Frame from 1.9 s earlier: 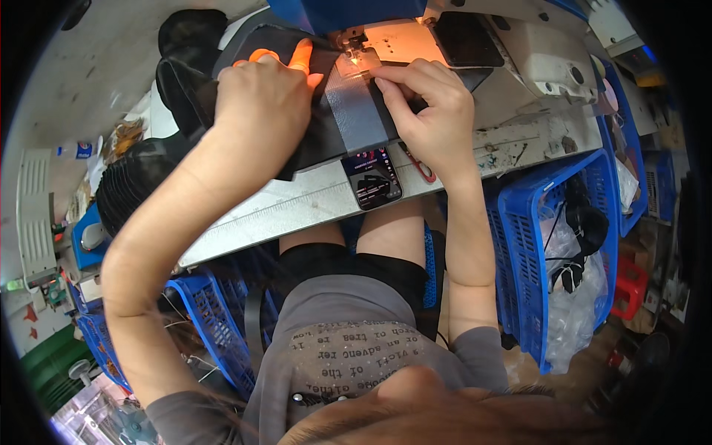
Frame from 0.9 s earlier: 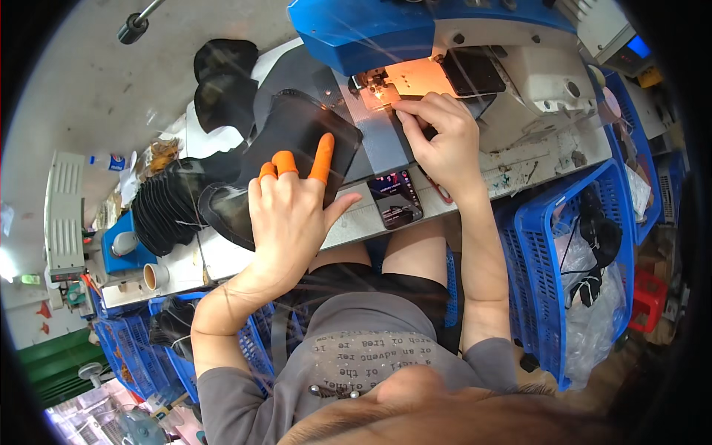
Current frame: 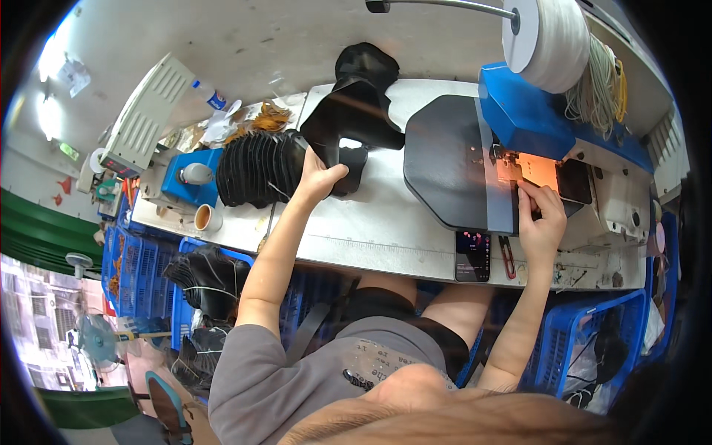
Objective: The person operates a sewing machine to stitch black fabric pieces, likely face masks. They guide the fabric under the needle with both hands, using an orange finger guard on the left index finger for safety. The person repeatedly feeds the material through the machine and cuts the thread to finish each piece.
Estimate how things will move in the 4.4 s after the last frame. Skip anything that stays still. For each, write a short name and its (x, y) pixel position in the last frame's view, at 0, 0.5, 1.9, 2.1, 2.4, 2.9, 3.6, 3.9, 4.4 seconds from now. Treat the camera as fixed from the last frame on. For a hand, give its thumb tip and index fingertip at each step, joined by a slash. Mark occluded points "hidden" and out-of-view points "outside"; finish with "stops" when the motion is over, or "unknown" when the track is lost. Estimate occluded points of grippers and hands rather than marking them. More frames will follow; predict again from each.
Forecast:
black fabric piece: (345, 120) (329, 124) (328, 157) stops
black fabric piece: (365, 89) (365, 89) (428, 116) (434, 132) (431, 134) (429, 111) (431, 114) (423, 143) (429, 157)
left hand: (344, 168)/(338, 132) (338, 161)/(330, 133) (453, 171)/(450, 159) (468, 200)/(476, 181) (469, 192)/(480, 170) (472, 171)/(483, 153) (460, 163)/(476, 150) (472, 170)/(478, 156) (455, 175)/(481, 163)
right hand: (522, 192)/(521, 186) (523, 193)/(522, 185) (498, 192)/(503, 188) (492, 196)/(501, 191) (496, 186)/(503, 183) (498, 172)/(502, 170) (511, 197)/(513, 191) stops

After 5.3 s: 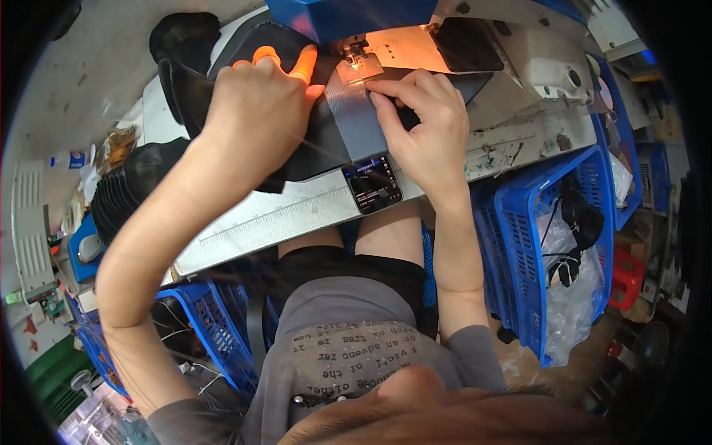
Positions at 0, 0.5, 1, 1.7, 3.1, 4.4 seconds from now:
black fabric piece: (239, 111) (245, 123) (219, 146) (175, 173) stops
small stack of black fabric pieces: (185, 40) (185, 40) (185, 40) (185, 40) (172, 61) (166, 56)
left hand: (308, 91)/(294, 71) (316, 95)/(288, 88) (291, 180)/(269, 120) (212, 112)/(196, 101) (193, 52)/(184, 75) (295, 98)/(314, 76)
right hand: (378, 96)/(373, 88) (377, 99)/(373, 93) (379, 97)/(375, 91) (390, 98)/(386, 91) (384, 95)/(381, 89) (347, 82)/(354, 72)

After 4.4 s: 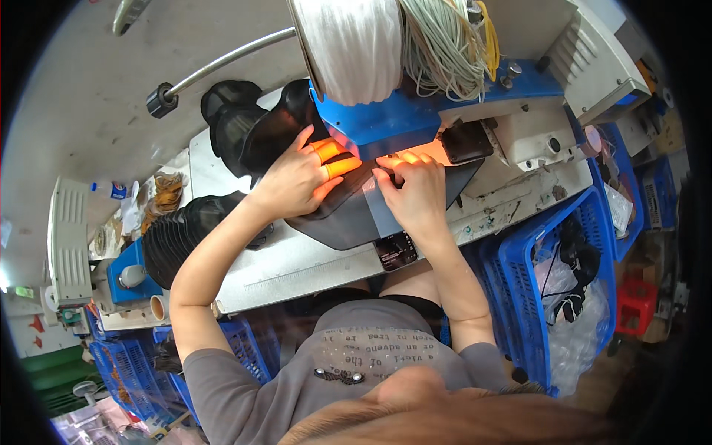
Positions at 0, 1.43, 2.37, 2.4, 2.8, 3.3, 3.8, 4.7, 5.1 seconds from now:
black fabric piece: (284, 133) (288, 124) (290, 125) (290, 125) (289, 122) (293, 127) (298, 137) (319, 181) (309, 165)
left hand: (338, 179)/(352, 162) (330, 161)/(350, 151) (330, 166)/(345, 154) (330, 166)/(345, 154) (329, 160)/(347, 150) (331, 162)/(341, 150) (335, 162)/(340, 153) (317, 196)/(348, 169) (322, 182)/(344, 163)
right hand: (377, 170)/(382, 160) (398, 176)/(397, 172) (379, 170)/(378, 160) (378, 170)/(378, 160) (380, 168)/(380, 156) (403, 184)/(401, 175) (402, 185)/(400, 178) stops

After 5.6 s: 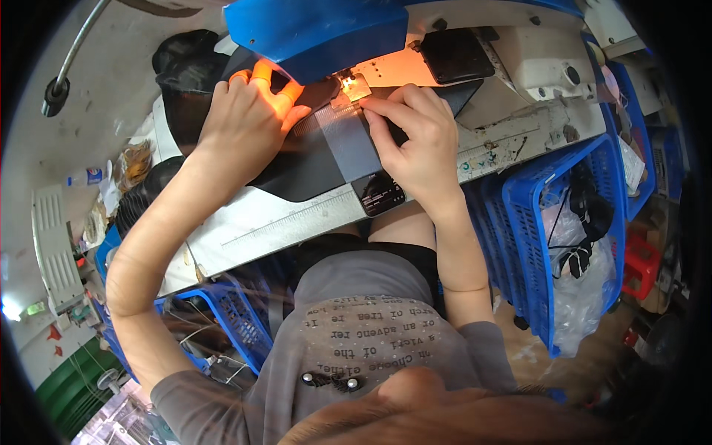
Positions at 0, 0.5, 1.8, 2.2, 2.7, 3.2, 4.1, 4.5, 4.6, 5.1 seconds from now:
black fabric piece: (228, 111) (256, 158) (178, 194) stops
black fabric piece: hidden (201, 89) (201, 89) (195, 83) (215, 116) (234, 98) (228, 59) (226, 73) (229, 81) (264, 121)
left hand: (301, 110)/(292, 87) (322, 112)/(290, 125) (246, 178)/(214, 150) (223, 100)/(219, 92) (303, 151)/(300, 129) (316, 135)/(323, 109) (301, 102)/(312, 83) (308, 107)/(312, 83) (312, 110)/(313, 84) (295, 125)/(310, 94)
right hand: (373, 115)/(370, 111) (371, 115)/(367, 106) (382, 108)/(377, 100) (379, 107)/(377, 99) (327, 134)/(333, 129) (347, 106)/(354, 97) (362, 101)/(367, 96) (370, 106)/(372, 100) stops

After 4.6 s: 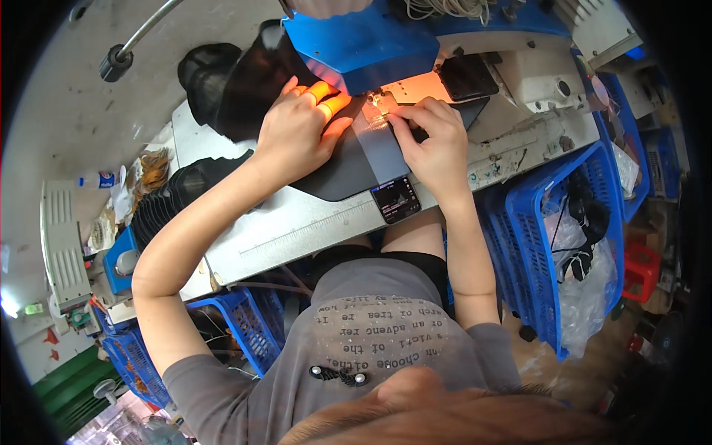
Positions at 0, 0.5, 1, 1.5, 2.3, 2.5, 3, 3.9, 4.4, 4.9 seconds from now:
black fabric piece: (273, 89) (304, 127) (288, 106) (272, 116) (284, 147) (283, 160) (293, 172) (302, 175) (307, 177) (311, 178)
left hand: (342, 122)/(343, 99) (327, 135)/(341, 108) (320, 125)/(337, 103) (328, 113)/(327, 91) (331, 142)/(322, 110) (335, 171)/(336, 132) (353, 209)/(351, 168) (357, 203)/(359, 165) (367, 205)/(360, 165) (362, 209)/(368, 171)
right hand: (394, 120)/(397, 116) (393, 118)/(396, 116) (394, 118)/(396, 116) (393, 118)/(395, 116) (394, 118)/(395, 115) (394, 118)/(396, 115) (395, 119)/(397, 115) (377, 192)/(376, 207) (390, 196)/(384, 205) (384, 196)/(378, 203)

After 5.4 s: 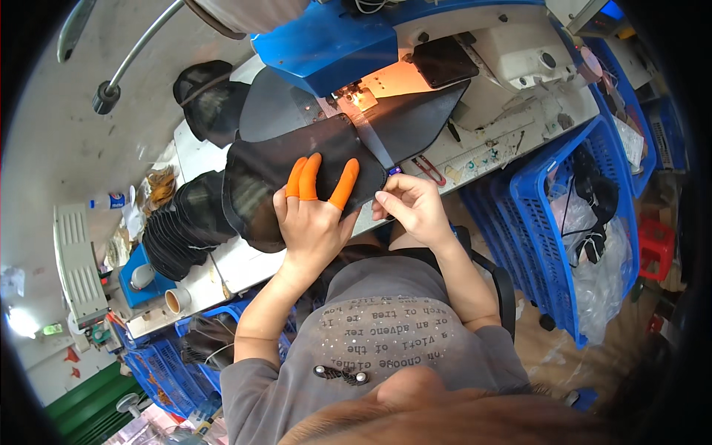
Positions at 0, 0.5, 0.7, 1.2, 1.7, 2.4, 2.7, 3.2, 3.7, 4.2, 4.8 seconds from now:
black fabric piece: (298, 178) (300, 176) (304, 178) (300, 176) (301, 179) (183, 183) (154, 211) (213, 211) stops
black fabric piece: (216, 111) (216, 111) (216, 111) (216, 111) (216, 111) (216, 111) (216, 111) (216, 111) (211, 112) (269, 123) (268, 102)
left hand: (352, 208)/(352, 167) (353, 207)/(358, 168) (356, 207)/(361, 171) (354, 205)/(360, 168) (341, 213)/(347, 164) (201, 196)/(209, 183) (191, 202)/(173, 196) (272, 177)/(236, 170) (210, 115)/(206, 108) (342, 168)/(340, 142) (332, 133)/(332, 105)
right hand: (377, 196)/(376, 202) (381, 193)/(367, 194) (383, 193)/(374, 196) (385, 199)/(385, 202) (387, 208)/(401, 211) (488, 177)/(486, 172) (488, 175)/(485, 167) (486, 179)/(484, 173) (478, 183)/(477, 175) (366, 144)/(372, 127) (359, 109)/(362, 103)

